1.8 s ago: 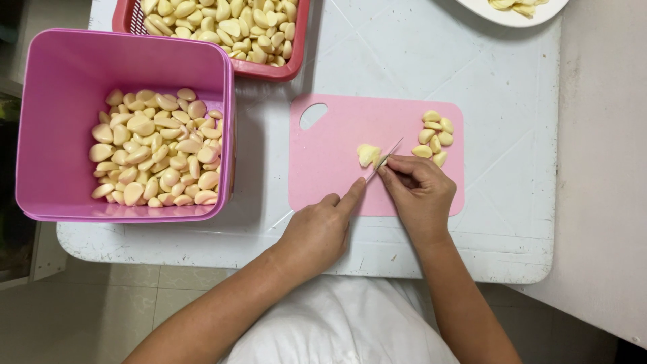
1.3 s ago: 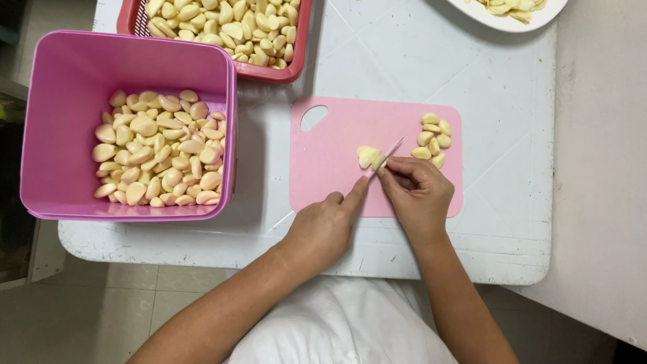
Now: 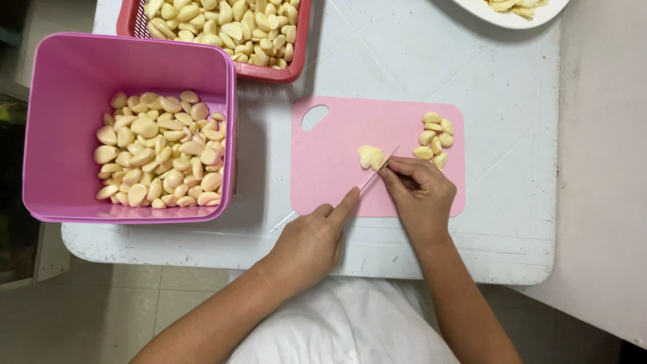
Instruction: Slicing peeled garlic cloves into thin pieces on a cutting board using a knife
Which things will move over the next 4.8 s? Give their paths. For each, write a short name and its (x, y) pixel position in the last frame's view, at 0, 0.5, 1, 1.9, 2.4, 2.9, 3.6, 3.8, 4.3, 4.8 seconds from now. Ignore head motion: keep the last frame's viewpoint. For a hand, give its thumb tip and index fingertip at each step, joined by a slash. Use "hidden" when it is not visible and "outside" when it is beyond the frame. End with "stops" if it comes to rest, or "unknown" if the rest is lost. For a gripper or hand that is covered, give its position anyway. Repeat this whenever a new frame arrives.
small kitchen knife: (375, 175) (380, 169) (384, 164) (376, 173) (373, 176) (374, 175) (377, 170) (379, 168) (382, 167) (387, 163)
left hand: (336, 226)/(352, 195) (344, 221)/(358, 189) (348, 214)/(363, 181) (336, 225)/(351, 192) (333, 231)/(350, 196) (335, 229)/(352, 196) (340, 221)/(354, 191) (342, 217)/(356, 188) (345, 222)/(359, 189) (349, 216)/(364, 183)

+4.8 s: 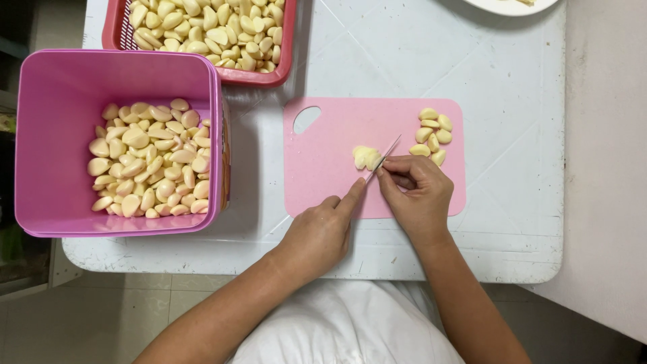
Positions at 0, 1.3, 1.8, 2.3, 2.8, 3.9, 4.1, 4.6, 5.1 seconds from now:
small kitchen knife: (379, 164) (345, 198) (356, 188) (358, 187) (360, 182) (371, 180) (371, 181) (377, 175) (376, 174)
peeled garlic clove: (381, 164) (303, 72) (163, 31) stops
peeled garlic clove: (428, 114) (428, 114) (428, 114) (424, 115) (390, 167) (380, 171) stops
left hand: (342, 219)/(356, 185) (325, 221)/(344, 195) (327, 215)/(346, 187) (327, 215)/(342, 189) (332, 219)/(345, 188) (333, 227)/(349, 201) (332, 229)/(349, 200) (337, 227)/(354, 196) (338, 223)/(353, 193)
right hand: (378, 170)/(387, 165) (282, 92)/(291, 64) (429, 74)/(429, 49) (418, 123)/(418, 108) (390, 178)/(394, 151) (380, 176)/(389, 169) stops

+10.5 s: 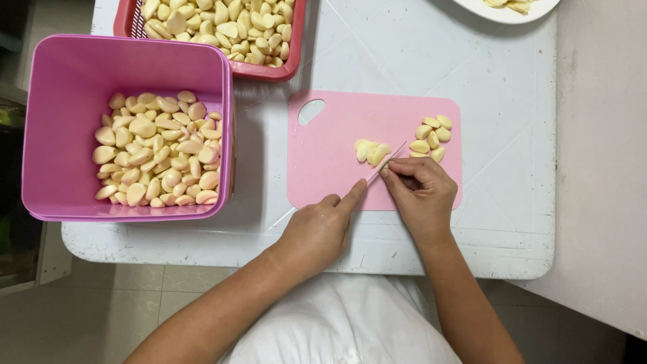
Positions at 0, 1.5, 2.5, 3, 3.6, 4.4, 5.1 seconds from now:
small kitchen knife: (381, 168) (375, 173) (372, 174) (372, 178) (387, 163) (376, 176) (380, 171)
left hand: (344, 215)/(358, 187) (338, 219)/(353, 191) (333, 224)/(348, 192) (332, 228)/(349, 197) (348, 210)/(364, 180) (336, 225)/(352, 195) (340, 216)/(356, 188)

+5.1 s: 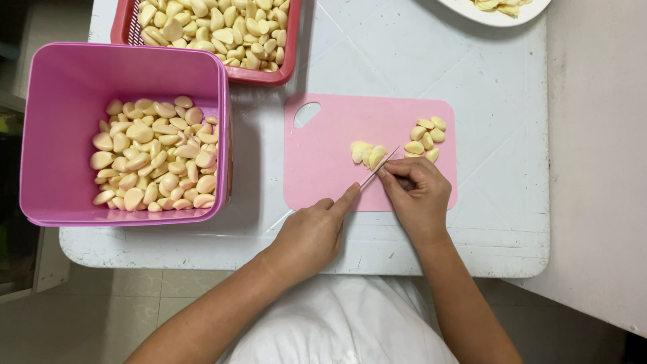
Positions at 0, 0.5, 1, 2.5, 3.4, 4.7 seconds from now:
small kitchen knife: (375, 172) (381, 165) (363, 172) (360, 180) (363, 185) (365, 175)
peeled garlic clove: (425, 123) (425, 123) (425, 123) (424, 128) (381, 170) (381, 164)
right hand: (380, 171)/(386, 167) (380, 171)/(387, 166) (376, 174)/(386, 165) (432, 130)/(421, 113) (390, 171)/(388, 157) (383, 167)/(390, 160)

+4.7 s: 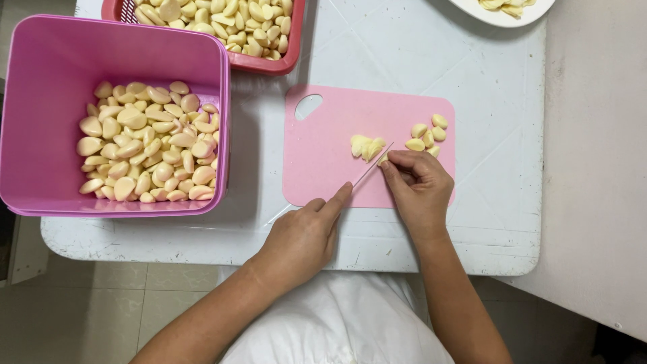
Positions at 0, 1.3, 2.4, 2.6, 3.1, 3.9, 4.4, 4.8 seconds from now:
small kitchen knife: (368, 170) (382, 162) (372, 174) (374, 172) (381, 165) (371, 173) stops
left hand: (333, 217)/(346, 191) (345, 211)/(359, 181) (334, 225)/(350, 193) (336, 222)/(350, 191) (343, 217)/(359, 184) (331, 223)/(347, 191) (331, 229)/(347, 197) (335, 227)/(349, 194)

